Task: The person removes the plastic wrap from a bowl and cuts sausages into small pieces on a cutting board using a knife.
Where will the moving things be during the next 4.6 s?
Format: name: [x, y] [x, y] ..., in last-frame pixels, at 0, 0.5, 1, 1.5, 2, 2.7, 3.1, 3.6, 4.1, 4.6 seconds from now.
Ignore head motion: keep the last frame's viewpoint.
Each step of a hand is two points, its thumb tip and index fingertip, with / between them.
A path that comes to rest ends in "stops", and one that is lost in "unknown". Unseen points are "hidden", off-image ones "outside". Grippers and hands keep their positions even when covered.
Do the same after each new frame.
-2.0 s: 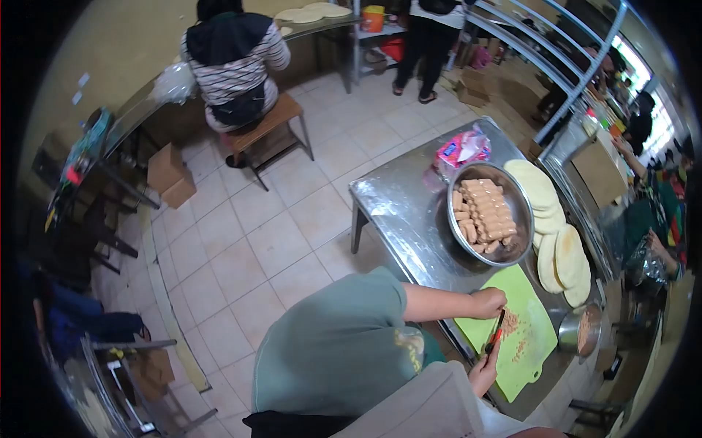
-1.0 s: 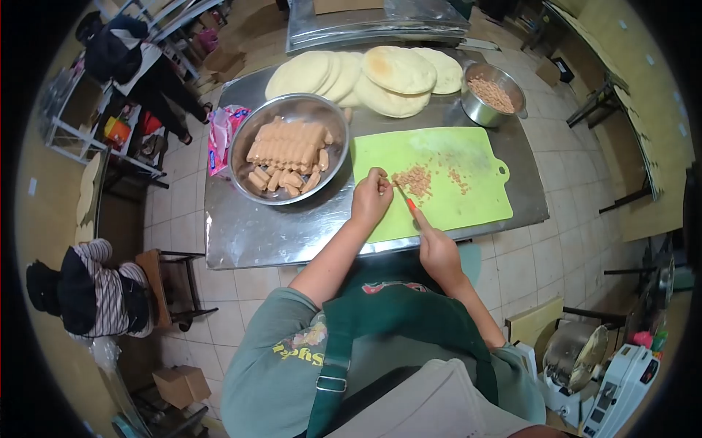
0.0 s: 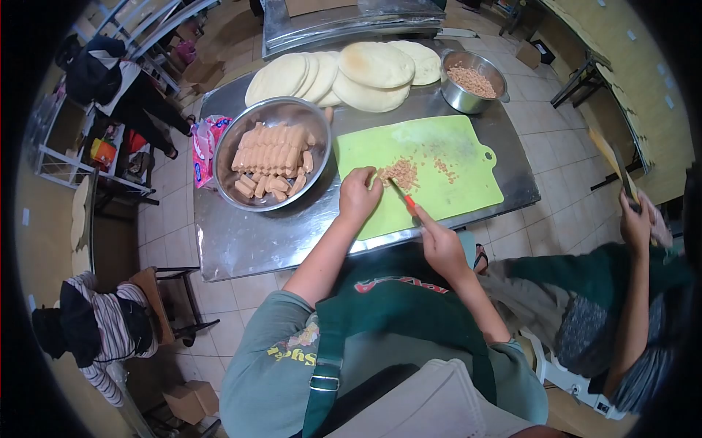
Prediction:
red-handled knife: [409, 200] [407, 189] [401, 188] [401, 187] [403, 187] [398, 185] [397, 186] [408, 201] [435, 194] [480, 173]
left hand: [378, 178]/[372, 171] [385, 175]/[381, 168] [384, 176]/[380, 174] [383, 174]/[380, 174] [382, 173]/[375, 173] [384, 178]/[377, 163] [384, 177]/[379, 161] [383, 175]/[376, 157] [389, 180]/[383, 165] unknown
right hand: [424, 232]/[416, 207] [422, 219]/[416, 194] [418, 217]/[409, 193] [419, 217]/[409, 194] [421, 219]/[412, 194] [414, 215]/[406, 191] [412, 217]/[406, 192] [424, 232]/[417, 207] [444, 227]/[444, 203] [484, 200]/[490, 178]

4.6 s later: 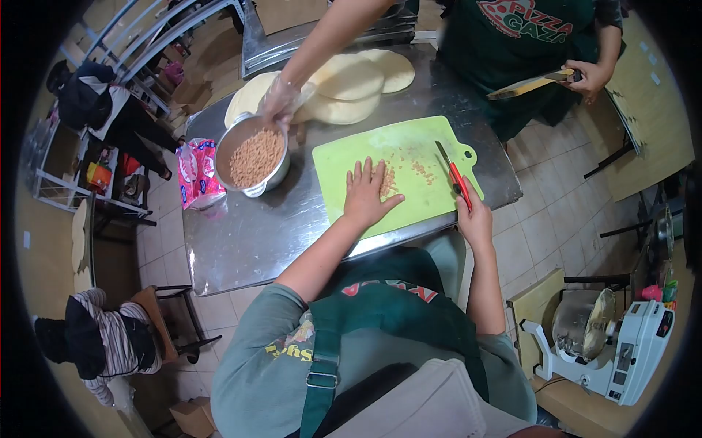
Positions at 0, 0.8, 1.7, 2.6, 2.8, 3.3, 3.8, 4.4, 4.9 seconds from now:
red-handled knife: [454, 172] [458, 161] [406, 188] [377, 205] [362, 200] [351, 201] [345, 204] [343, 202] [357, 210]
green plastic cutting board: [394, 177] [401, 176] [368, 193] stops
short sausage piece: [301, 132] [301, 132] [301, 132] [324, 189] stops
right hand: [460, 198]/[465, 175] [458, 186]/[461, 168] [422, 216]/[420, 195] [393, 236]/[386, 208] [381, 228]/[373, 201] [369, 229]/[364, 203] [365, 233]/[356, 207] [360, 226]/[353, 204] [375, 239]/[368, 211]

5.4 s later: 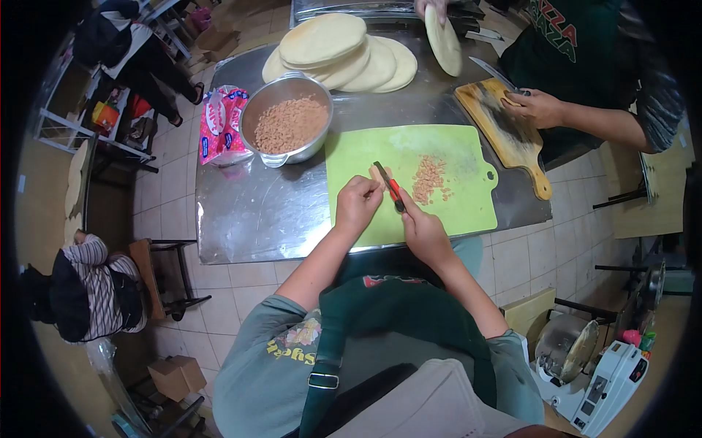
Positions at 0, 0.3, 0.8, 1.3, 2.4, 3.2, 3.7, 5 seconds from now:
red-handled knife: [393, 186] [395, 196] [409, 202] [389, 185] [392, 194] [389, 196] [399, 218] [394, 200]
right hand: [406, 216]/[403, 189] [409, 228]/[405, 200] [423, 238]/[420, 207] [403, 217]/[398, 190] [408, 229]/[401, 200] [410, 235]/[399, 200] [417, 254]/[407, 221] [405, 235]/[402, 205]

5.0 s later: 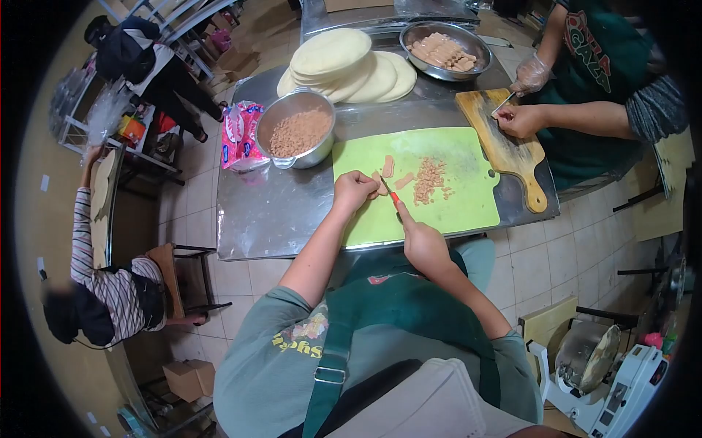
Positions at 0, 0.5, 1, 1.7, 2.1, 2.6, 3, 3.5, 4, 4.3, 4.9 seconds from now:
red-handled knife: [394, 197] [392, 193] [388, 191] [391, 193] [387, 189] [398, 210] [406, 209] [388, 195] [388, 198] [403, 217] [414, 221]
short sausage piece: [378, 184] [378, 184] [376, 182] [380, 183] [377, 182] [378, 183] [381, 183] [379, 183] [379, 184] [380, 185] [388, 165]
left hand: [377, 184]/[372, 185] [378, 185]/[373, 186] [379, 189]/[375, 189] [377, 188]/[374, 189] [377, 190]/[375, 190] [378, 189]/[374, 190] [378, 189]/[374, 190] [379, 190]/[374, 190] [378, 189]/[374, 189] [379, 189]/[374, 189] [389, 162]/[380, 157]
right hand: [406, 230]/[402, 202] [405, 227]/[401, 197] [407, 231]/[395, 196] [409, 229]/[400, 199] [407, 226]/[393, 193] [419, 252]/[406, 217] [423, 241]/[414, 213] [407, 233]/[394, 200] [408, 238]/[395, 205] [423, 255]/[410, 222] [431, 251]/[422, 220]

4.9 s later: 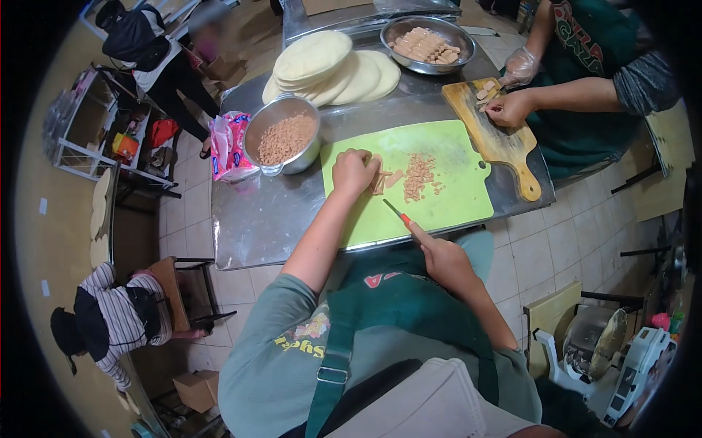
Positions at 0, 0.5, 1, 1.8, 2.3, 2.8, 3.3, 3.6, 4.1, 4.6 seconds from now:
red-handled knife: [405, 219] [393, 215] [384, 199] [370, 197] [369, 198] [372, 196] stops
short sausage piece: [376, 164] [362, 150] [355, 186] [357, 190] stops
left hand: [377, 161]/[368, 156] [378, 154]/[371, 146] [356, 185]/[346, 174] [352, 184]/[344, 178] [348, 195]/[351, 185] [354, 191]/[354, 185] stops
right hand: [424, 247]/[412, 218] [416, 245]/[403, 215] [401, 225]/[394, 200] [391, 234]/[377, 200] [392, 233]/[377, 200] [391, 228]/[379, 199] [391, 225]/[379, 197] stops

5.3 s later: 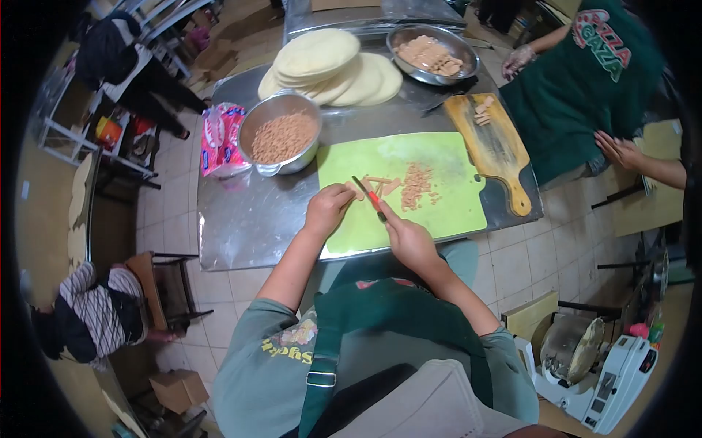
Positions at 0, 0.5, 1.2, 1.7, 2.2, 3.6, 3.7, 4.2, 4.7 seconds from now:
red-handled knife: [373, 197] [366, 195] [377, 203] [364, 198] [387, 223] [385, 227] [380, 224] [371, 211] [363, 209]
short sausage piece: [355, 191] [353, 190] [354, 191] [352, 193] [352, 193] [356, 170] [348, 185] [348, 201] [347, 200]
left hand: [352, 198]/[353, 194] [352, 199]/[353, 194] [349, 201]/[353, 194] [356, 202]/[353, 199] [355, 199]/[352, 197] [353, 174]/[353, 168] [342, 186]/[344, 181] [345, 213]/[346, 209] [351, 211]/[348, 209]
right hand: [389, 228]/[381, 202] [391, 226]/[373, 200] [400, 235]/[385, 210] [391, 230]/[371, 203] [412, 253]/[397, 224] [406, 254]/[395, 228] [402, 252]/[390, 227] [392, 238]/[380, 215] [388, 242]/[373, 214]

